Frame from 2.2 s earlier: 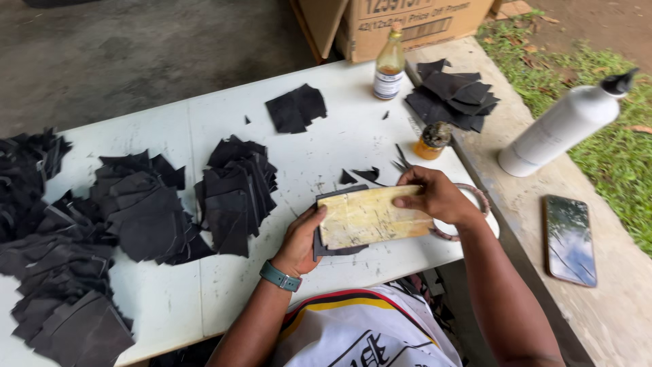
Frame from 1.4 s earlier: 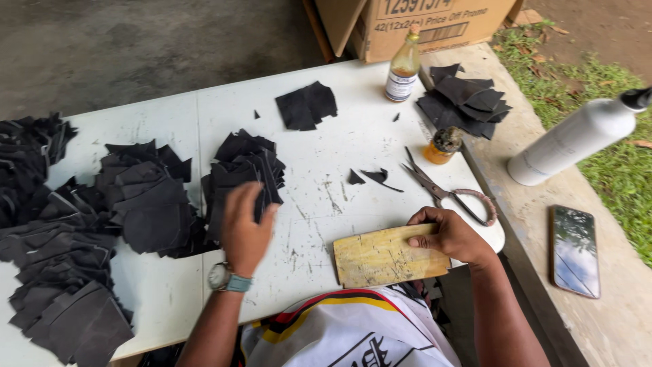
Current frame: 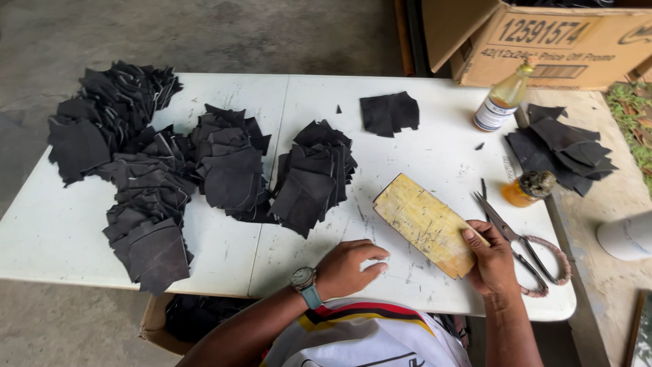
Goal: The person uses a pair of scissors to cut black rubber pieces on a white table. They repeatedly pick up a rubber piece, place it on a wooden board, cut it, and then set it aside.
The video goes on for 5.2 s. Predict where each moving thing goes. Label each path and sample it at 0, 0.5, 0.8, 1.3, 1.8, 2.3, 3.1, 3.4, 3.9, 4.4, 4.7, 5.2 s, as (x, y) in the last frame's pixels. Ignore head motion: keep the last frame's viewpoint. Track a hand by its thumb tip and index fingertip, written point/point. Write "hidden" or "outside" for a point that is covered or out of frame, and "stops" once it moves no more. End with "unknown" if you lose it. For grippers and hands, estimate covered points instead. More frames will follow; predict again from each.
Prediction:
yellowish wooden template board: (426, 224) (409, 229) (407, 229) (405, 227) (416, 212) (424, 211) (424, 211) (424, 211) (424, 211) (424, 211) (425, 211) (501, 161)
large scissors with wrapped handles: (517, 241) (517, 241) (517, 241) (517, 241) (517, 241) (508, 231) (507, 249) (523, 255) (485, 251) (517, 253) (535, 250) (535, 250)
small stack of black rubber pieces: (232, 175) (232, 175) (227, 173) (238, 178) (313, 178) (405, 222) (411, 228) stops
black rubber piece: hidden hidden hidden hidden hidden (403, 222) (398, 227) (395, 227) (407, 232) (377, 212) (405, 239) (410, 220)
left hand: (383, 268)/(385, 257) (241, 192)/(199, 166) (233, 181)/(189, 159) (234, 183)/(206, 172) (305, 188)/(278, 154) (394, 234)/(377, 192) (382, 209)/(381, 193) (385, 221)/(385, 206) (384, 211)/(393, 209) (361, 208)/(370, 198) (391, 229)/(403, 219) (399, 211)/(401, 211)
right hand: (469, 231)/(468, 226) (449, 228)/(449, 223) (449, 227)/(449, 223) (445, 225)/(445, 220) (444, 203)/(455, 195) (510, 255)/(522, 238) (516, 280)/(524, 262) (504, 274)/(511, 267) (435, 261)/(446, 263) (499, 270)/(519, 252) (441, 238)/(470, 191) (522, 190)/(542, 194)

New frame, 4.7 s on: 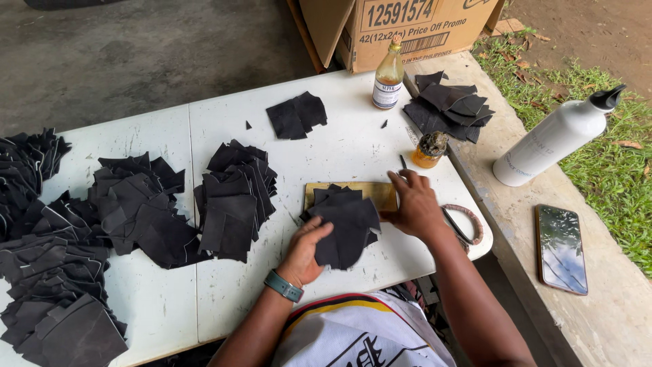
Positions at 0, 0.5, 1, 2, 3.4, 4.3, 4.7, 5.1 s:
yellowish wooden template board: (354, 199) (403, 135) (420, 222) (378, 222) (405, 190) (358, 222) (354, 224) (373, 251)
large scissors with wrapped handles: (442, 211) (442, 211) (442, 211) (442, 211) (442, 211) (442, 211) (442, 211) (419, 207)
black rubber piece: (343, 230) (348, 211) (336, 236) (340, 217) (319, 215) (321, 227) (319, 228) (292, 200)
left hand: (328, 225)/(337, 213) (336, 205)/(338, 204) (323, 190)/(351, 213) (308, 201)/(343, 200) (278, 197)/(316, 195) (308, 215)/(323, 208) (306, 216)/(317, 211) (285, 201)/(278, 181)
right hand: (377, 218)/(389, 169) (430, 156)/(447, 154) (456, 199)/(453, 191) (415, 206)/(415, 199) (445, 196)/(442, 180) (395, 206)/(392, 194) (392, 207)/(388, 196) (435, 221)/(445, 204)

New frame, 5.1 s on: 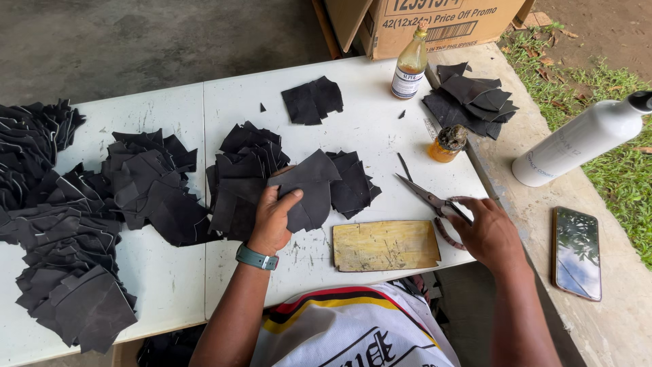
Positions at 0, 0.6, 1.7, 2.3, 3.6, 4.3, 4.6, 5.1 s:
yellowish wooden template board: (386, 246) (386, 246) (386, 246) (386, 246) (386, 246) (387, 248) (389, 251) (425, 218)
large scissors with wrapped handles: (440, 204) (438, 218) (375, 229) (412, 219) (451, 197) (457, 199) stops
black rubber piece: (306, 190) (336, 166) (349, 172) (392, 180) (240, 212) (239, 218) stops
black rubber piece: hidden hidden hidden hidden (341, 183) (345, 182) (322, 166) (323, 191)
left hand: (299, 191)/(293, 170) (341, 186)/(333, 154) (357, 189)/(349, 158) (401, 202)/(399, 168) (241, 221)/(230, 188) (338, 195)/(323, 173) (307, 179)/(303, 168) (305, 189)/(304, 178)
right hand: (450, 220)/(462, 203) (411, 243)/(416, 241) (354, 234)/(358, 247) (390, 223)/(383, 234) (454, 220)/(468, 198) (388, 256)/(411, 223) (406, 244)/(416, 229) (453, 224)/(450, 218)

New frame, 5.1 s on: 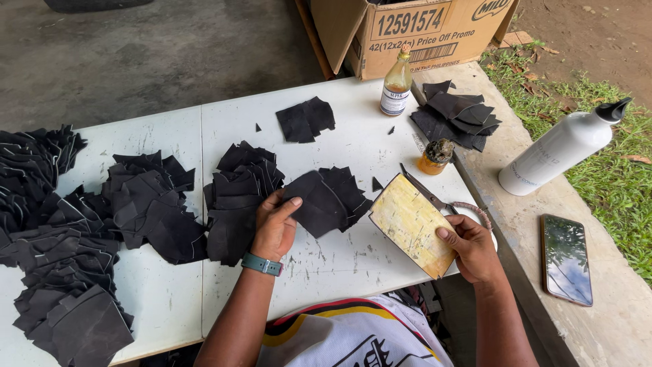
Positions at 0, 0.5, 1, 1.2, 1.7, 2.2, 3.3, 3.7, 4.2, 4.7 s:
yellowish wooden template board: (415, 225) (386, 238) (374, 231) (398, 207) (408, 208) (385, 234) (377, 229) stops
black rubber piece: (315, 203) (328, 232) (326, 231) (314, 200) (318, 200) (337, 229) (344, 235) stops
left hand: (297, 202)/(296, 192) (307, 202)/(328, 202) (314, 212)/(326, 211) (302, 206)/(295, 199) (329, 228)/(325, 211) (305, 218)/(342, 218) (322, 226)/(330, 213) (317, 227)/(327, 212) (315, 230)/(326, 215) (318, 232)/(332, 218)
right hand: (443, 230)/(440, 225) (413, 234)/(415, 224) (399, 226)/(399, 217) (426, 211)/(426, 203) (435, 215)/(437, 206) (405, 226)/(407, 217) (393, 220)/(391, 208) stops

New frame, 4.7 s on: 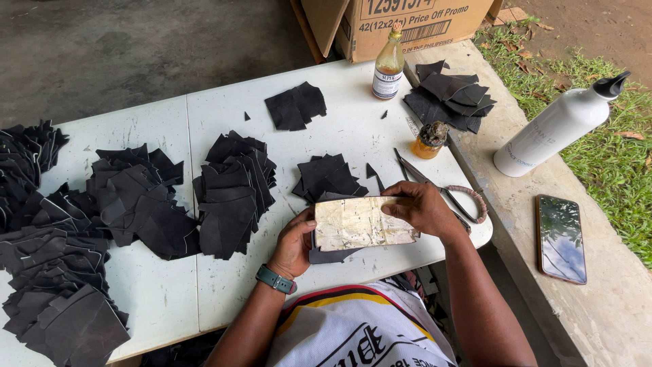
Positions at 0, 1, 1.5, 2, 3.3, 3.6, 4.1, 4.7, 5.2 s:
yellowish wooden template board: (367, 223) (389, 268) (389, 268) (389, 268) (389, 268) (389, 268) (389, 268) (378, 265) (400, 259)
large scissors with wrapped handles: (438, 191) (439, 203) (436, 199) (367, 230) (374, 212) (378, 197) (398, 183) (399, 175) (399, 175)
black rubber piece: (335, 227) (306, 201) (313, 177) (320, 178) (338, 188) (332, 191) (219, 231) stops
left hand: (311, 223)/(325, 209) (309, 208)/(306, 184) (326, 192)/(320, 165) (334, 192)/(327, 163) (352, 204)/(349, 175) (342, 202)/(341, 178) (223, 238)/(207, 195) (307, 203)/(289, 169) (314, 180)/(303, 172)
right hand: (385, 210)/(384, 199) (457, 230)/(457, 212) (413, 204)/(420, 219) (355, 246)/(367, 249) (359, 223)/(363, 233) (366, 213)/(371, 216) (404, 198)/(411, 181) (392, 270)/(403, 238) (403, 251)/(407, 242)

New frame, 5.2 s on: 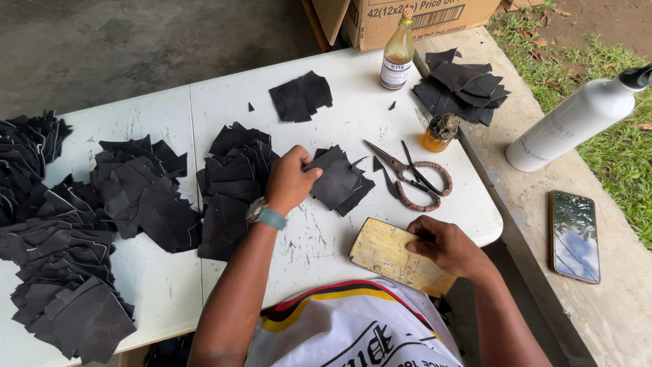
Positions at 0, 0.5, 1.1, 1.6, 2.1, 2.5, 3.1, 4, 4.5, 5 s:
yellowish wooden template board: (404, 257) (408, 257) (377, 231) (427, 204) (385, 231) (376, 227) (361, 215) (370, 162) (337, 203) (364, 245)
black rubber piece: (332, 176) (325, 204) (338, 199) (335, 221) (341, 226) (341, 226) (321, 212) (314, 173) (329, 180) (356, 229)
left hand: (318, 174)/(307, 166) (306, 207)/(310, 189) (319, 195)/(330, 183) (309, 186)/(329, 184) (322, 191)/(346, 198) (335, 215)/(345, 207) (314, 204)/(324, 194) (302, 181)/(288, 170) (317, 191)/(305, 178) (343, 214)/(357, 214)
right hand: (408, 247)/(412, 237) (412, 242)/(407, 235) (380, 216)/(374, 215) (439, 190)/(434, 175) (381, 220)/(376, 186) (370, 214)/(371, 184) (399, 230)/(397, 214) (402, 183)/(401, 174) (372, 196)/(377, 202) (371, 216)/(395, 211)

